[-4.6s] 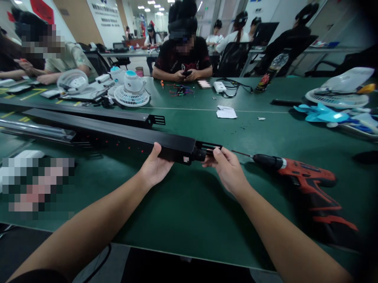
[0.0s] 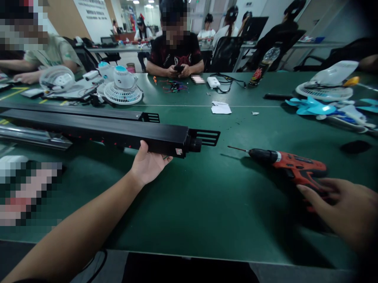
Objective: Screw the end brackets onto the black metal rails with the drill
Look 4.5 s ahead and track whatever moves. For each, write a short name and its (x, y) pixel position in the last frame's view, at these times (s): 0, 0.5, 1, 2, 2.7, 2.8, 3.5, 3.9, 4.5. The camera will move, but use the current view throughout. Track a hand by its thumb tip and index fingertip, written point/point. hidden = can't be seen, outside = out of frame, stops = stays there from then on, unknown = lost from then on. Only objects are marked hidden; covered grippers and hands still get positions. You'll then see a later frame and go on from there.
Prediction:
black metal rail with slotted end bracket: (109, 131) (109, 131) (108, 131) (107, 129) (107, 128) (108, 128) (104, 131) (102, 131) (99, 130)
orange and black cordless drill: hidden hidden hidden (269, 139) (273, 144) (276, 144) (255, 150) (255, 150) (260, 149)
left hand: (144, 136)/(165, 136) (144, 137)/(164, 139) (147, 138)/(164, 140) (145, 140)/(165, 143) (152, 140)/(172, 149) (151, 142)/(173, 150) (172, 150)/(182, 157) stops

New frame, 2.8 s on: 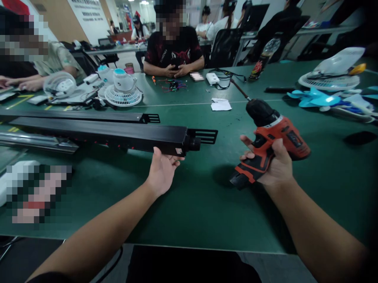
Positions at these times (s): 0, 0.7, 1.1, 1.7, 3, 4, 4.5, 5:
black metal rail with slotted end bracket: (111, 133) (108, 136) (106, 136) (103, 135) (106, 134) stops
orange and black cordless drill: (272, 140) (252, 146) (251, 145) (254, 144) (266, 142) (280, 155) (311, 161) (311, 135)
left hand: (152, 143)/(174, 150) (173, 150)/(182, 156) (174, 151)/(182, 154) (173, 150)/(181, 154) (166, 146)/(178, 151) (166, 147)/(177, 153) stops
right hand: (272, 132)/(257, 134) (248, 143)/(241, 143) (250, 142)/(237, 144) (259, 141)/(240, 143) (270, 142)/(256, 146) (313, 157)/(257, 154) (365, 157)/(274, 149) (347, 139)/(285, 126)

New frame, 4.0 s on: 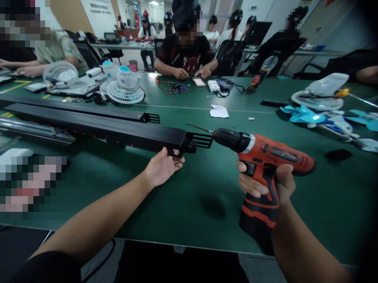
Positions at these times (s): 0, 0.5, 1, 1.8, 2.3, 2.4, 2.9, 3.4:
orange and black cordless drill: (266, 164) (290, 171) (291, 148) (291, 161) (291, 162) (291, 163) (289, 161) (288, 161)
right hand: (292, 168)/(247, 161) (330, 171)/(261, 158) (317, 154)/(272, 138) (333, 165)/(265, 149) (331, 166)/(264, 150) (331, 165)/(264, 151) (322, 162)/(261, 151) (322, 160)/(263, 155)

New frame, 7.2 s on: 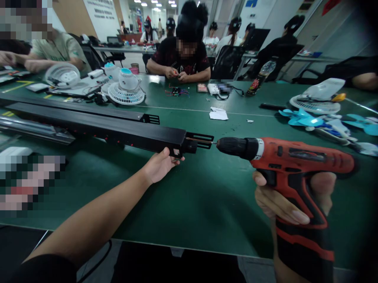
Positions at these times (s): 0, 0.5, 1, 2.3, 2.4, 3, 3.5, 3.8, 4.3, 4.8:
black metal rail with slotted end bracket: (109, 129) (109, 130) (108, 128) (102, 128) (101, 128) (105, 127) stops
orange and black cordless drill: (292, 171) (291, 171) (282, 171) (304, 169) (307, 163) (279, 169) (281, 170) (281, 170) (278, 173) (276, 171)
left hand: (166, 147)/(175, 154) (148, 138)/(165, 133) (152, 140)/(165, 135) (152, 140)/(165, 138) (152, 139)/(165, 137) (152, 140)/(165, 137) (152, 140)/(167, 137) (153, 142)/(167, 140) (157, 142)/(168, 139) (155, 141)/(168, 137)
right hand: (337, 176)/(267, 177) (331, 173)/(263, 176) (303, 178)/(256, 176) (326, 163)/(266, 156) (339, 161)/(270, 150) (302, 173)/(254, 165) (301, 173)/(255, 165) (300, 175)/(255, 166) (300, 182)/(252, 180) (301, 180)/(249, 169)

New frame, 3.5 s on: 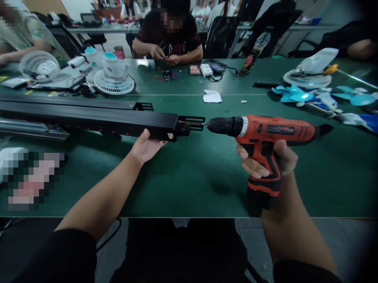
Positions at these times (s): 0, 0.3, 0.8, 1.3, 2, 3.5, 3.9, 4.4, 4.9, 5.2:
orange and black cordless drill: (266, 141) (266, 142) (263, 144) (262, 143) (261, 143) (256, 144) (254, 143) (252, 143) (251, 142) (247, 142)
right hand: (282, 142)/(244, 140) (281, 143)/(244, 142) (281, 150)/(241, 154) (282, 148)/(239, 145) (289, 145)/(242, 141) (278, 146)/(233, 136) (278, 146)/(234, 139) (273, 145)/(233, 138) (275, 143)/(230, 139) (269, 143)/(227, 137)

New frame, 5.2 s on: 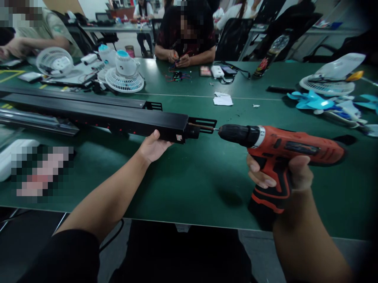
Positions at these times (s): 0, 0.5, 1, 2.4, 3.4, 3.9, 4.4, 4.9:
orange and black cordless drill: (280, 154) (275, 154) (274, 154) (278, 152) (278, 146) (275, 147) (265, 149) (259, 149)
left hand: (158, 128)/(173, 123) (154, 129)/(170, 126) (155, 128)/(169, 125) (151, 129)/(166, 124) (153, 130)/(169, 124) (153, 130)/(167, 122) (149, 126)/(163, 117) (145, 123)/(161, 118)
right hand: (311, 158)/(253, 146) (302, 158)/(249, 144) (303, 158)/(249, 147) (311, 155)/(251, 141) (310, 152)/(253, 140) (304, 151)/(252, 145) (292, 147)/(246, 146) (277, 147)/(244, 154)

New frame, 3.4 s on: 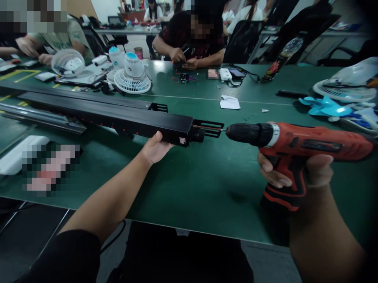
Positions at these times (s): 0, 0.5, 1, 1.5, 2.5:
orange and black cordless drill: (294, 151) (291, 152) (279, 153) (272, 153) (272, 153)
left hand: (160, 130)/(175, 124) (159, 129)/(174, 122) (155, 125)/(170, 117) (152, 122)/(168, 117) (152, 120)/(164, 124)
right hand: (334, 159)/(266, 144) (326, 157)/(264, 149) (311, 152)/(257, 149) (294, 152)/(255, 157) (290, 152)/(252, 158)

